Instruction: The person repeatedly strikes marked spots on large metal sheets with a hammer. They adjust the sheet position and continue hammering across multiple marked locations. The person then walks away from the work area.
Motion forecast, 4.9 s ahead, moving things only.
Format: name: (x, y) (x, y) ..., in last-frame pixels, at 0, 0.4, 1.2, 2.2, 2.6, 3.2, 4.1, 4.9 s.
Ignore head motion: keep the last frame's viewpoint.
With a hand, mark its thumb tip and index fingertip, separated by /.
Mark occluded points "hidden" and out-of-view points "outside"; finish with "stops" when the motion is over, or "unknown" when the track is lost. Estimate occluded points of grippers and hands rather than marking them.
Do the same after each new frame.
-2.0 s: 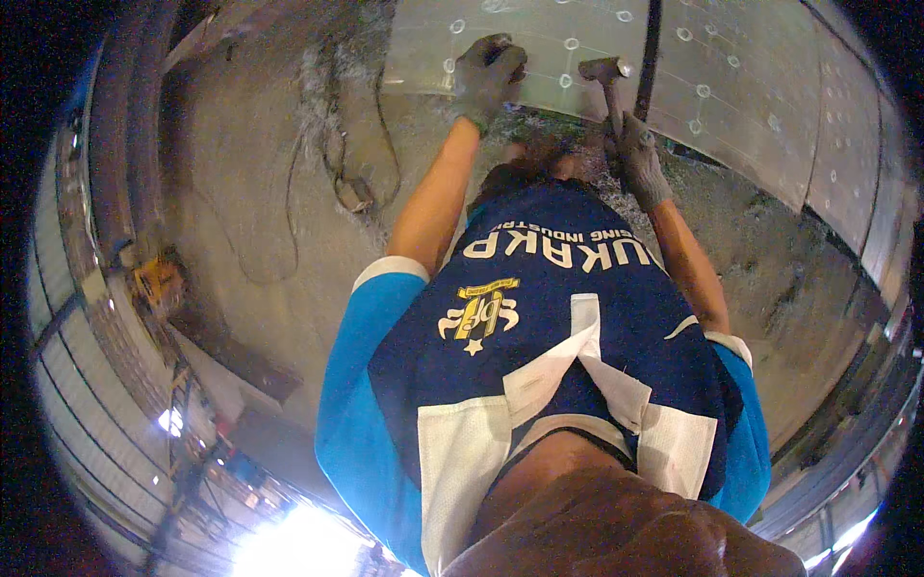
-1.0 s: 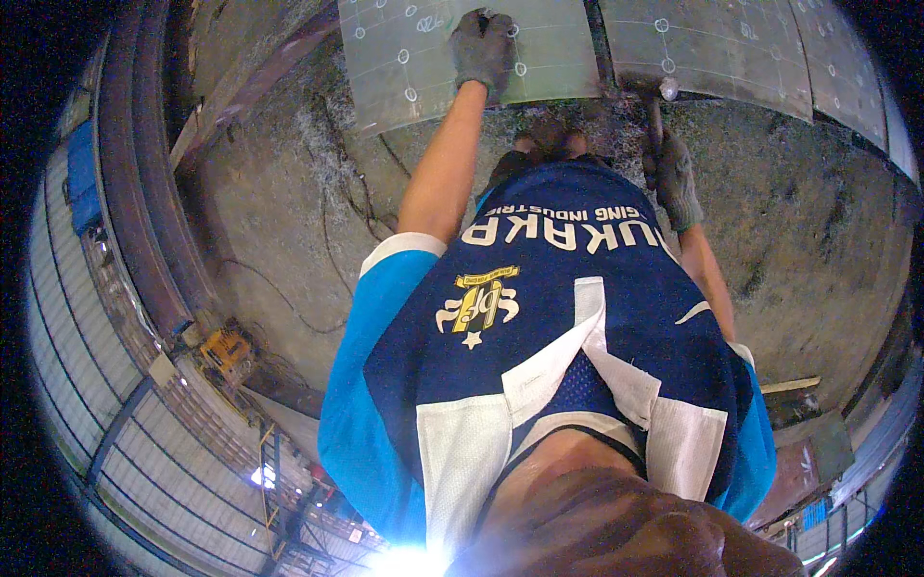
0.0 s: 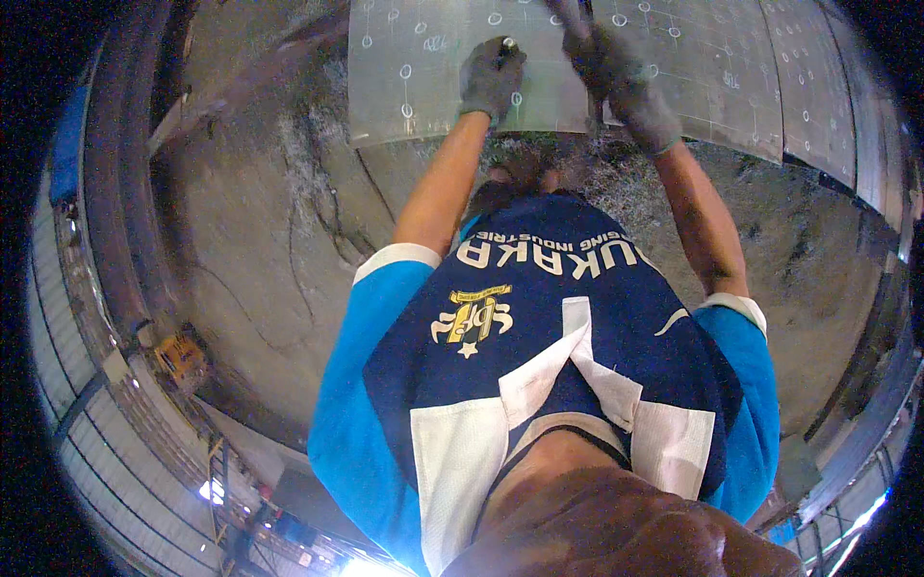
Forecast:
short-handled hammer: (569, 17) (552, 64) (622, 136) (598, 119) (720, 48) (614, 134) (601, 133) (524, 82)
small steel center punch: (505, 46) (504, 55) (499, 79) (502, 77) (516, 84) (433, 96) (436, 84) (437, 81)
left hand: (521, 60)/(509, 46) (523, 59)/(510, 47) (518, 85)/(512, 82) (522, 87)/(509, 78) (528, 92)/(515, 82) (454, 96)/(444, 88) (454, 88)/(449, 86) (459, 84)/(446, 80)
right hand: (575, 49)/(571, 55) (577, 90)/(582, 92) (623, 159)/(617, 173) (603, 140)/(605, 148) (596, 84)/(587, 78) (615, 157)/(616, 163) (604, 159)/(606, 165) (550, 102)/(547, 96)

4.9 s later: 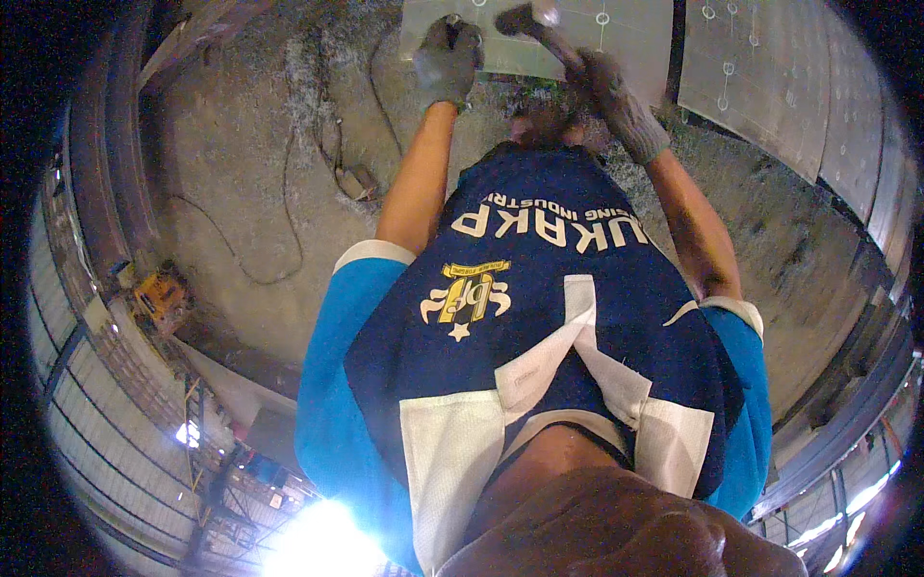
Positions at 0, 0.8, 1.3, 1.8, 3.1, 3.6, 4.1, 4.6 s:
short-handled hammer: (553, 42) (594, 61) (598, 56) (593, 57) (591, 31) (583, 32) (586, 42) (574, 22)
small steel center punch: (453, 26) (458, 11) outside outside outside outside outside outside
left hand: (478, 32)/(464, 26) (475, 15)/(472, 13) outside outside outside outside outside outside
right hand: (578, 68)/(575, 60) (614, 94)/(609, 75) (628, 90)/(624, 71) (625, 90)/(619, 69) (617, 48)/(614, 40) (619, 59)/(609, 42) (618, 65)/(616, 56) (606, 36)/(600, 27)

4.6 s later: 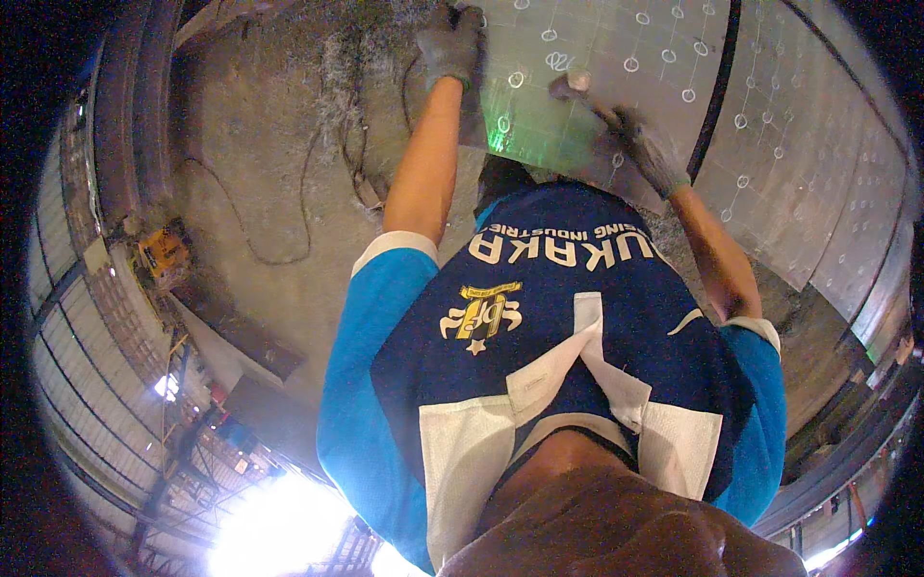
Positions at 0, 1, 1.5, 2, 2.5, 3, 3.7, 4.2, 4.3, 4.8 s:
short-handled hammer: (591, 101) (620, 122) (617, 125) (616, 125) (619, 123) (615, 115) (609, 105) (608, 105) (608, 106) (607, 95)
small steel center punch: (455, 12) (439, 25) (522, 22) (515, 22) (524, 20) (539, 24) outside stops
left hand: (470, 10)/outside (462, 21)/(456, 21) (538, 33)/(534, 29) (534, 32)/(531, 32) (544, 31)/(538, 29) (556, 36)/(542, 25) outside outside stops
right hand: (617, 121)/(615, 107) (646, 144)/(643, 130) (648, 159)/(645, 143) (642, 152)/(641, 144) (648, 156)/(645, 139) (637, 31)/(621, 11) (636, 126)/(636, 119) (638, 130)/(636, 120) (638, 130)/(636, 121) (638, 121)/(635, 109)

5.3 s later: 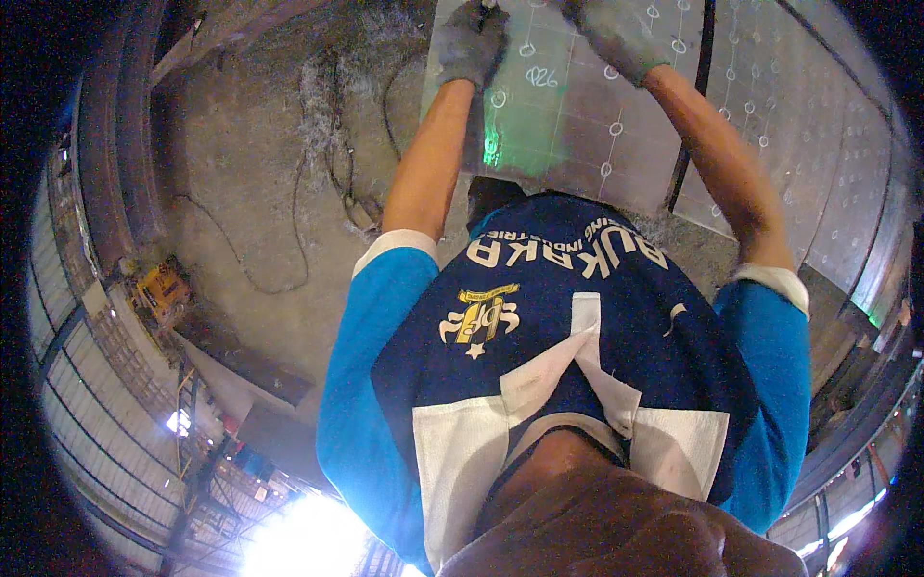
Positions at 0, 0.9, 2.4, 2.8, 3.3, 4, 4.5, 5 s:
short-handled hammer: (560, 4) (574, 96) (585, 67) (599, 88) (593, 88) (589, 88) (597, 64) (606, 36)
small steel center punch: (487, 7) hidden outside outside outside outside outside outside
left hand: (499, 12)/(483, 6) outside outside outside outside outside outside outside
right hand: (570, 8)/(569, 7) (617, 126)/(607, 103) (605, 89)/(610, 81) (630, 120)/(628, 105) (626, 119)/(624, 105) (624, 123)/(620, 108) (619, 14)/(612, 8) (633, 73)/(630, 62)

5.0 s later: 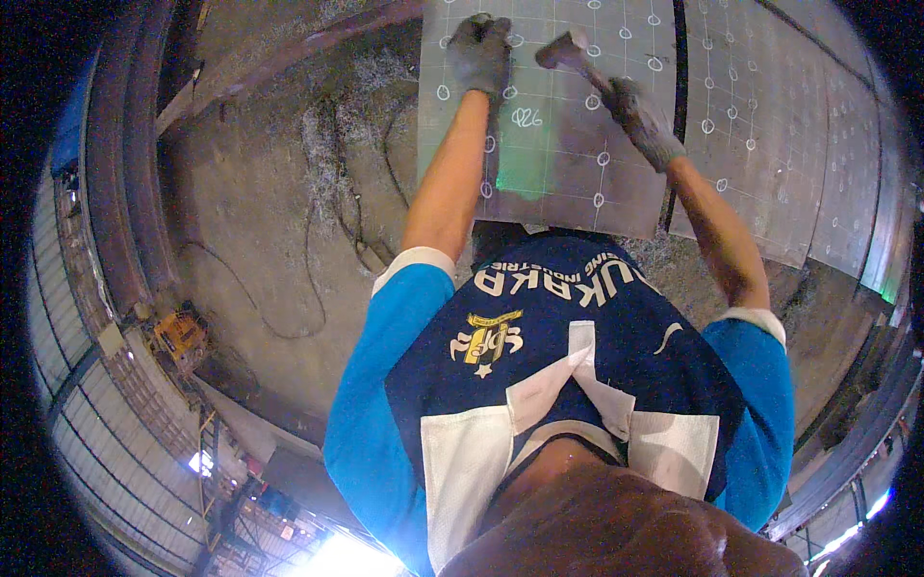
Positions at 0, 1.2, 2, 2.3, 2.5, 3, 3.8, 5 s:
short-handled hammer: (582, 66) (579, 111) (558, 32) (548, 2) (560, 24) (577, 85) (574, 88) (557, 52)
small steel center punch: (481, 25) hidden (465, 12) (480, 6) (474, 8) hidden hidden (394, 7)
left hand: (505, 28)/(500, 28) (475, 1)/(471, 5) (485, 7)/(476, 6) (491, 7)/(484, 7) (485, 8)/(479, 8) outside outside (400, 5)/(396, 6)
right hand: (611, 100)/(608, 89) (612, 134)/(606, 118) (579, 43)/(569, 18) (560, 8)/outside (582, 55)/(580, 57) (595, 107)/(575, 121) (588, 115)/(579, 127) (577, 81)/(580, 78)

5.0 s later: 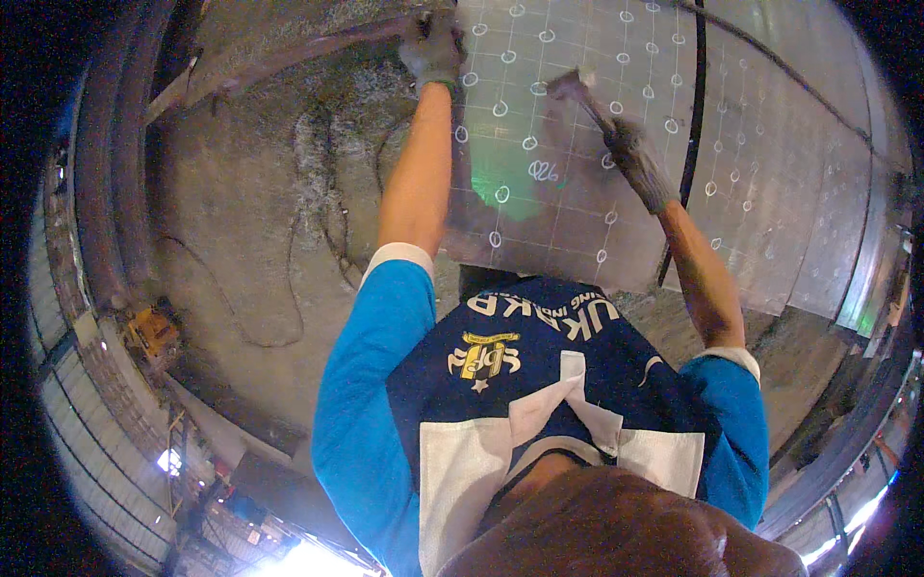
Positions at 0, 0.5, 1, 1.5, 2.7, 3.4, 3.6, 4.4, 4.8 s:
short-handled hammer: (583, 100) (597, 141) (595, 145) (597, 143) (610, 118) (602, 124) (603, 125) outside (595, 93)
small steel center punch: (426, 22) (525, 13) (535, 17) (532, 17) hidden hidden hidden outside outside
left hand: (433, 21)/(427, 21) (553, 16)/(550, 16) (560, 16)/(553, 16) (555, 20)/(552, 21) outside outside outside (536, 3)/(525, 1) outside
right hand: (598, 133)/(601, 129) (627, 181)/(626, 167) (621, 186)/(624, 174) (628, 179)/(626, 166) (634, 144)/(637, 138) (629, 156)/(631, 143) (631, 158)/(632, 145) (608, 13)/(603, 11) (626, 121)/(625, 109)

